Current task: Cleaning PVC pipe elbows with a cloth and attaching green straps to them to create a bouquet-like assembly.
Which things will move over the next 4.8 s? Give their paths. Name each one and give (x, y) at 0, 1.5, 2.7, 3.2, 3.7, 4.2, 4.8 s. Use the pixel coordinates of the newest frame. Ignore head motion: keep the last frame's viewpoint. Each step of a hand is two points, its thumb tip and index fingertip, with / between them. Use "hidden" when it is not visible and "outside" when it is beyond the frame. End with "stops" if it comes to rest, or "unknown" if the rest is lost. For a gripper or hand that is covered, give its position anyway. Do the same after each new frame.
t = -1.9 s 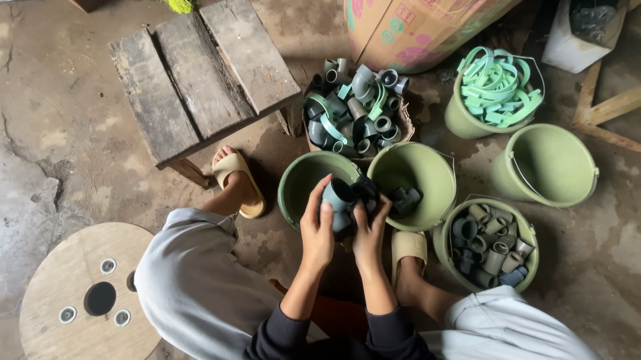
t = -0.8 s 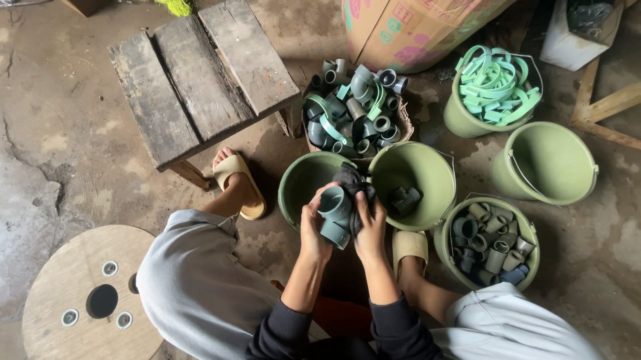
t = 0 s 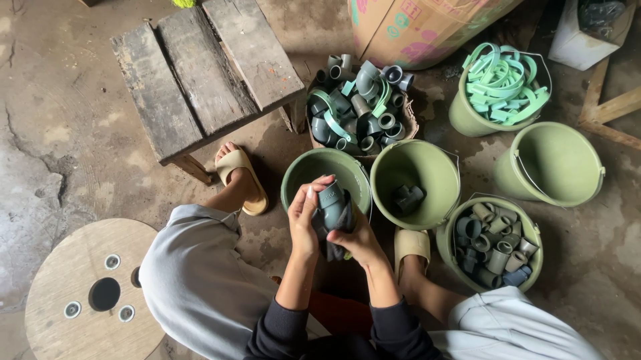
grey PVC pipe elbow: (333, 205) (345, 208) (330, 212) (328, 209) (326, 202) (367, 199) (346, 205)
lime green and black cloth: (340, 228) (361, 210) (349, 217) (352, 222) (349, 218) (378, 231) (365, 226)
left hand: (312, 188)/(327, 189) (339, 200)/(341, 188) (305, 200)/(323, 193) (303, 192)/(317, 183) (302, 184)/(309, 176) (354, 217)/(340, 187) (340, 213)/(337, 181)
right hand: (318, 235)/(327, 197) (343, 207)/(362, 203) (322, 242)/(348, 201) (343, 207)/(344, 208) (343, 211)/(345, 212) (381, 206)/(390, 193) (362, 219)/(366, 216)

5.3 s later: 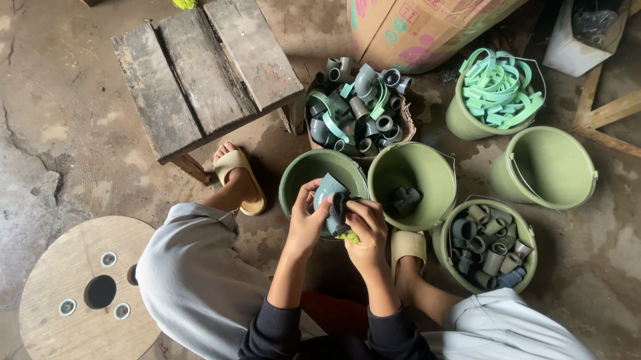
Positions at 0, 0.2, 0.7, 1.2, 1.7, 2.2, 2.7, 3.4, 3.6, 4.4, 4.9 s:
grey PVC pipe elbow: (330, 198) (321, 188) (341, 201) (352, 198) (347, 211) (373, 203) (346, 196) (342, 215) (338, 215) (326, 213) (334, 230)
lime green and black cloth: (342, 218) (349, 234) (358, 219) (362, 227) (369, 240) (402, 205) (363, 207) (374, 203) (350, 218) (356, 212) (359, 248)
left hand: (333, 197)/(323, 180) (318, 191)/(305, 172) (341, 207)/(336, 186) (321, 194)/(332, 183) (324, 211)/(327, 213) (370, 228)/(357, 229) (349, 213)/(343, 217) (324, 199)/(322, 186) (316, 197)/(319, 190) (289, 191)/(311, 170) (308, 199)/(345, 223)
right hand: (346, 212)/(343, 221) (340, 238)/(339, 223) (334, 217)/(355, 214) (369, 216)/(371, 214) (377, 210)/(374, 217) (409, 209)/(411, 205) (363, 208)/(367, 190) (377, 220)/(395, 199) (331, 228)/(355, 184) (351, 229)/(361, 208) (363, 206)/(365, 186)

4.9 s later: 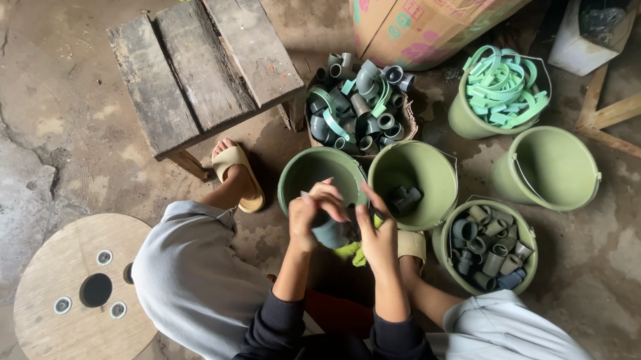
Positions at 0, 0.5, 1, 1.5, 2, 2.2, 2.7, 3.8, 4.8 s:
grey PVC pipe elbow: (330, 228) (330, 210) (378, 205) (404, 186) (402, 184) (403, 178) hidden hidden hidden
lime green and black cloth: (356, 245) (364, 224) (410, 214) (408, 220) (419, 232) (419, 226) (394, 203) (396, 188) (396, 188)
mint green curved strap: (333, 123) (333, 123) (333, 123) (333, 123) (333, 123) (333, 123) (333, 123) (337, 111) (329, 187)
left hand: (304, 196)/(342, 220) (284, 197)/(315, 195) (353, 202)/(361, 206) (398, 191)/(389, 184) (398, 188)/(392, 183) (394, 190)/(397, 186) (342, 179)/(341, 178) (338, 124)/(336, 113) (317, 196)/(318, 191)
right hand: (360, 203)/(364, 182) (338, 231)/(382, 203) (409, 194)/(417, 197) (452, 198)/(446, 203) (462, 206)/(459, 213) (457, 201)/(456, 207) (395, 196)/(420, 192) (343, 131)/(351, 118) (327, 196)/(327, 196)

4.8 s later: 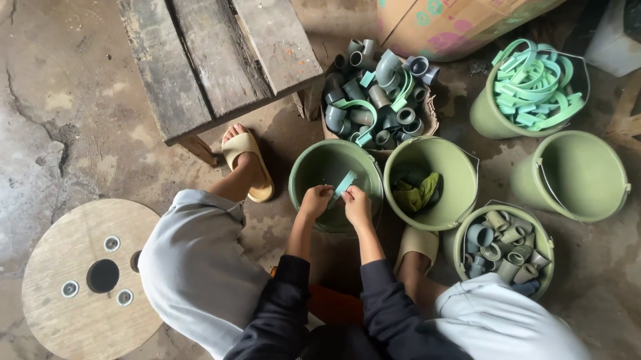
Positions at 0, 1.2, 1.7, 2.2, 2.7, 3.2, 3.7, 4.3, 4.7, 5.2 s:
mint green curved strap: (345, 184) (341, 182) (343, 180) (329, 175) (322, 174) (321, 171) (329, 179) (320, 177) (327, 170) (327, 174)
left hand: (332, 193)/(333, 187) (328, 181)/(320, 181) (334, 190)/(330, 185) (337, 182)/(333, 187) (330, 177)/(329, 182) (329, 172)/(328, 178) (327, 182)/(327, 185) (320, 178)/(318, 176) (329, 168)/(332, 168) (322, 158)/(333, 168)
right hand: (342, 193)/(343, 194) (335, 185)/(340, 185) (330, 182)/(336, 186) (339, 187)/(332, 181) (328, 187)/(324, 189) (335, 189)/(332, 188) (343, 181)/(344, 182) (325, 189)/(324, 166) (328, 177)/(333, 165) (329, 177)/(330, 174)

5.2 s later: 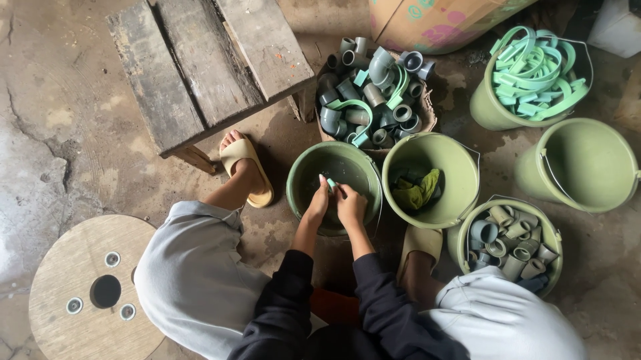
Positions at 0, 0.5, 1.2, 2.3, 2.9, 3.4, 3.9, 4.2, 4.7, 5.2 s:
lime green and black cloth: (417, 189) (417, 189) (417, 189) (417, 189) (422, 188) (450, 174) (350, 197) (360, 191) (375, 192) (409, 209)
mint green curved strap: (332, 184) (332, 174) (347, 177) (375, 172) (441, 168) (395, 173) (354, 176) (357, 205) (373, 210) (365, 210)
left hand: (325, 170)/(337, 179) (331, 181)/(324, 174) (349, 194)/(348, 187) (366, 194)/(369, 192) (431, 190)/(434, 186) (391, 202)/(392, 197) (329, 207)/(348, 210) (340, 213)/(355, 226) (355, 221)/(372, 230) (337, 219)/(351, 232)
right hand: (333, 187)/(335, 184) (342, 182)/(347, 171) (351, 179)/(350, 174) (412, 190)/(408, 181) (411, 193)/(411, 197) (476, 190)/(485, 172) (360, 211)/(348, 217) (387, 193)/(378, 195) (406, 196)/(398, 191) (411, 200)/(407, 195)

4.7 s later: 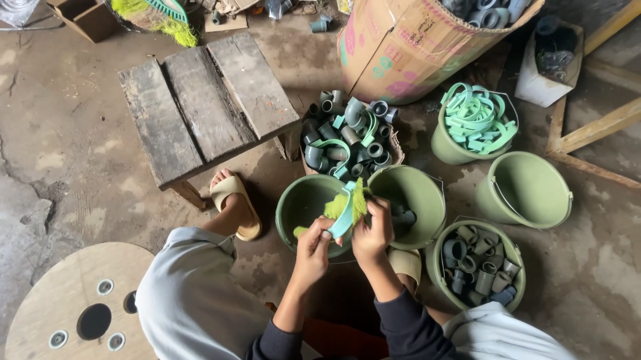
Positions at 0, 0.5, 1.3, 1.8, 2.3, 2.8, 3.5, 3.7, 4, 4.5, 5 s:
lime green and black cloth: (346, 206) (374, 219) (367, 223) (355, 218) (356, 227) (374, 219) (344, 221) (334, 232) (339, 229) (346, 226) (352, 228)
mint green curved strap: (344, 216) (338, 219) (338, 217) (330, 214) (331, 222) (338, 202) (328, 200) (291, 194) (303, 210) (312, 223) (314, 224)
left hand: (330, 226)/(343, 233) (315, 227)/(327, 238) (316, 227)/(324, 233) (310, 225)/(318, 231) (300, 226)/(311, 237) (316, 219)/(330, 214) (326, 221)/(336, 214) (294, 204)/(301, 200) (283, 209)/(288, 202) (295, 219)/(302, 212) (292, 219)/(300, 212)
right hand: (369, 204)/(362, 200) (374, 209)/(369, 204) (380, 209)/(375, 197) (370, 210)/(363, 209) (361, 216)/(366, 203) (387, 197)/(397, 189) (354, 219)/(351, 205) (347, 222)/(341, 222) (353, 225)/(350, 212) (369, 219)/(357, 218) (366, 223)/(353, 219)

